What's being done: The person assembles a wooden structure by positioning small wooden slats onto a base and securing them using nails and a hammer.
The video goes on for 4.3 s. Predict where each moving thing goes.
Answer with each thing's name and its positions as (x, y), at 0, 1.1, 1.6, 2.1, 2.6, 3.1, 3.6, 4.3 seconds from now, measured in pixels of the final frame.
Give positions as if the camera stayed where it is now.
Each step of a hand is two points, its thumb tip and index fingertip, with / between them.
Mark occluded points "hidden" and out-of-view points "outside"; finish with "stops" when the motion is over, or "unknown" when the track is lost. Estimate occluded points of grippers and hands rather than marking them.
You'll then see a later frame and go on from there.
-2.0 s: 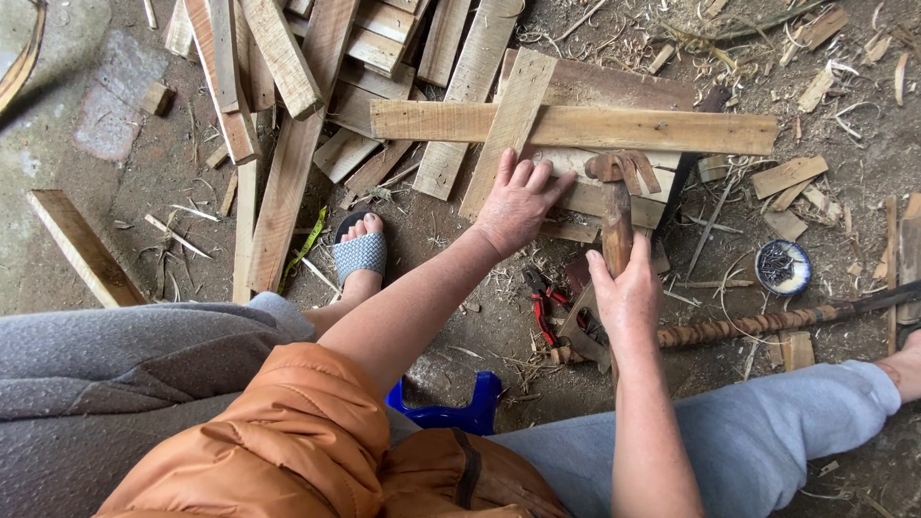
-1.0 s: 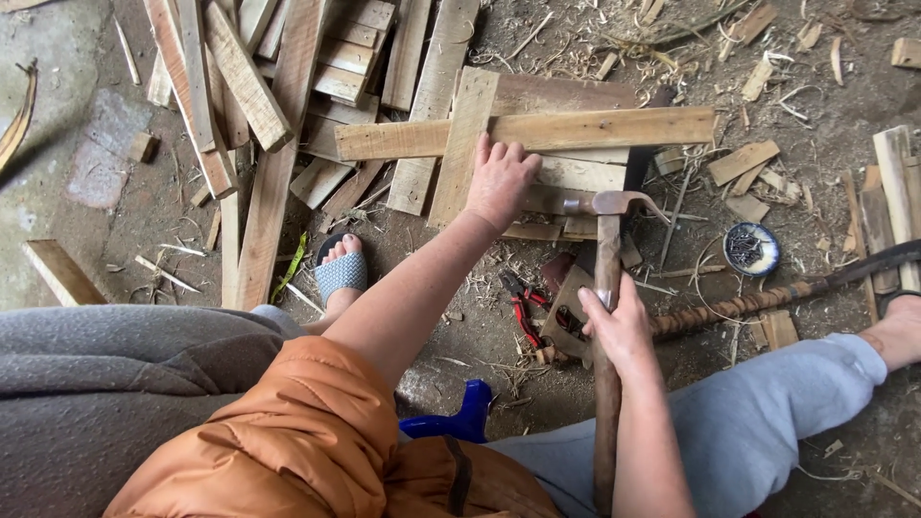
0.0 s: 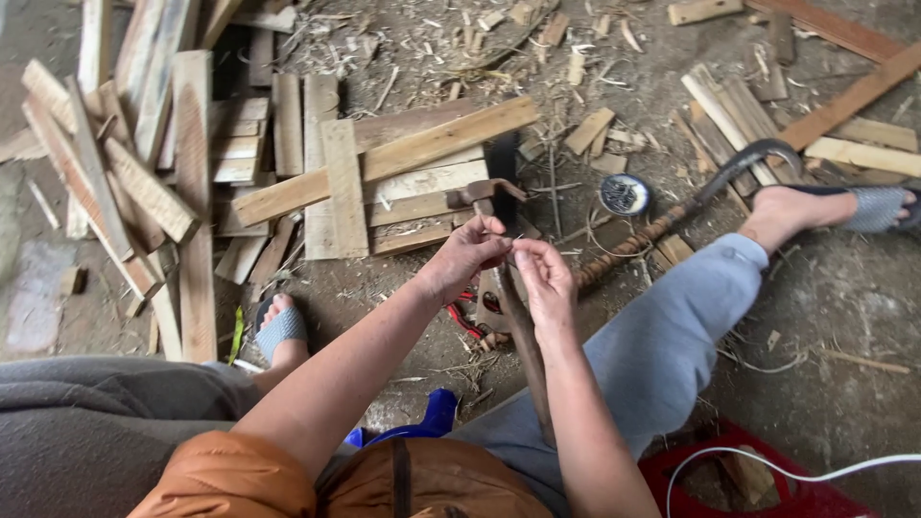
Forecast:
claw hammer with long wooden handle: (514, 299) (514, 299) (514, 299) (499, 299) (502, 272) (423, 74) (466, 55) (495, 62)
left hand: (515, 243)/(504, 229) (398, 198)/(391, 160) (370, 209)/(348, 169) (387, 226)/(364, 180) (507, 254)/(502, 240) (463, 69)/(447, 57) (484, 49)/(467, 39) (511, 52)/(501, 43)
right hand: (518, 249)/(515, 239) (641, 190)/(643, 187) (529, 302)/(529, 297) (509, 314)/(507, 282) (518, 282)/(499, 257) (499, 312)/(500, 297) stops

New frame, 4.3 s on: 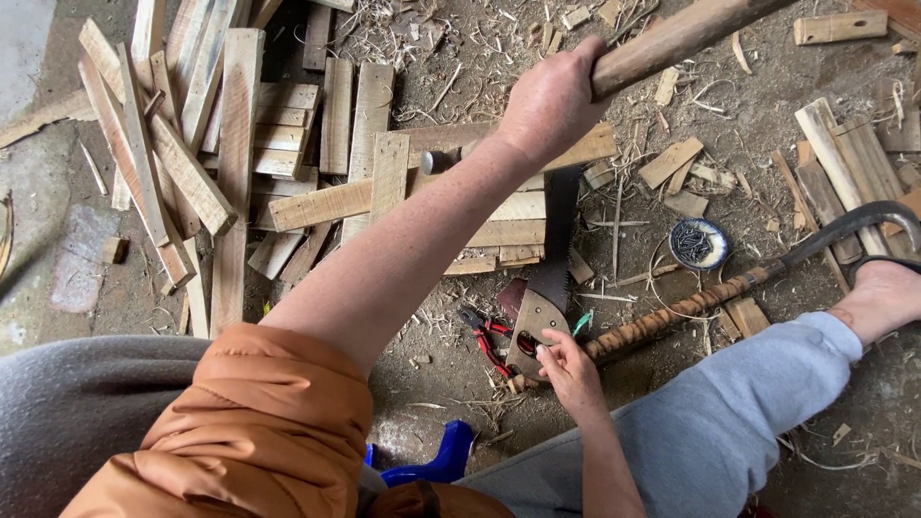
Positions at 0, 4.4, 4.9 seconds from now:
short pale wooden slat: (389, 194) (411, 175) (490, 200)
left hand: (616, 82)/(606, 68) (421, 208)/(406, 174) (472, 204)/(480, 174)

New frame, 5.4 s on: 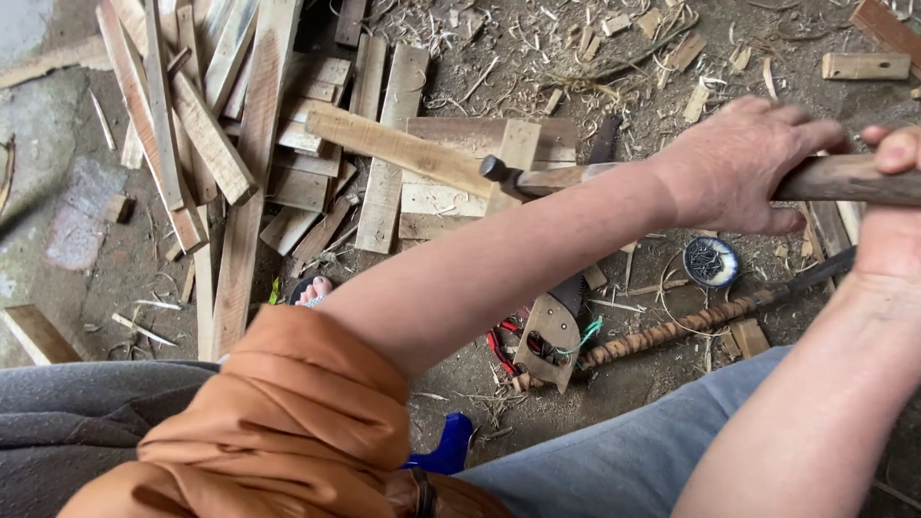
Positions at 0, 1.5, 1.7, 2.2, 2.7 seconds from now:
claw hammer with long wooden handle: (719, 178) (487, 98) (431, 87) (345, 173) (264, 280)
left hand: (801, 221)/(834, 152) (531, 118)/(491, 128) (472, 57)/(461, 70) (314, 75)/(313, 117) (116, 167)/(183, 203)

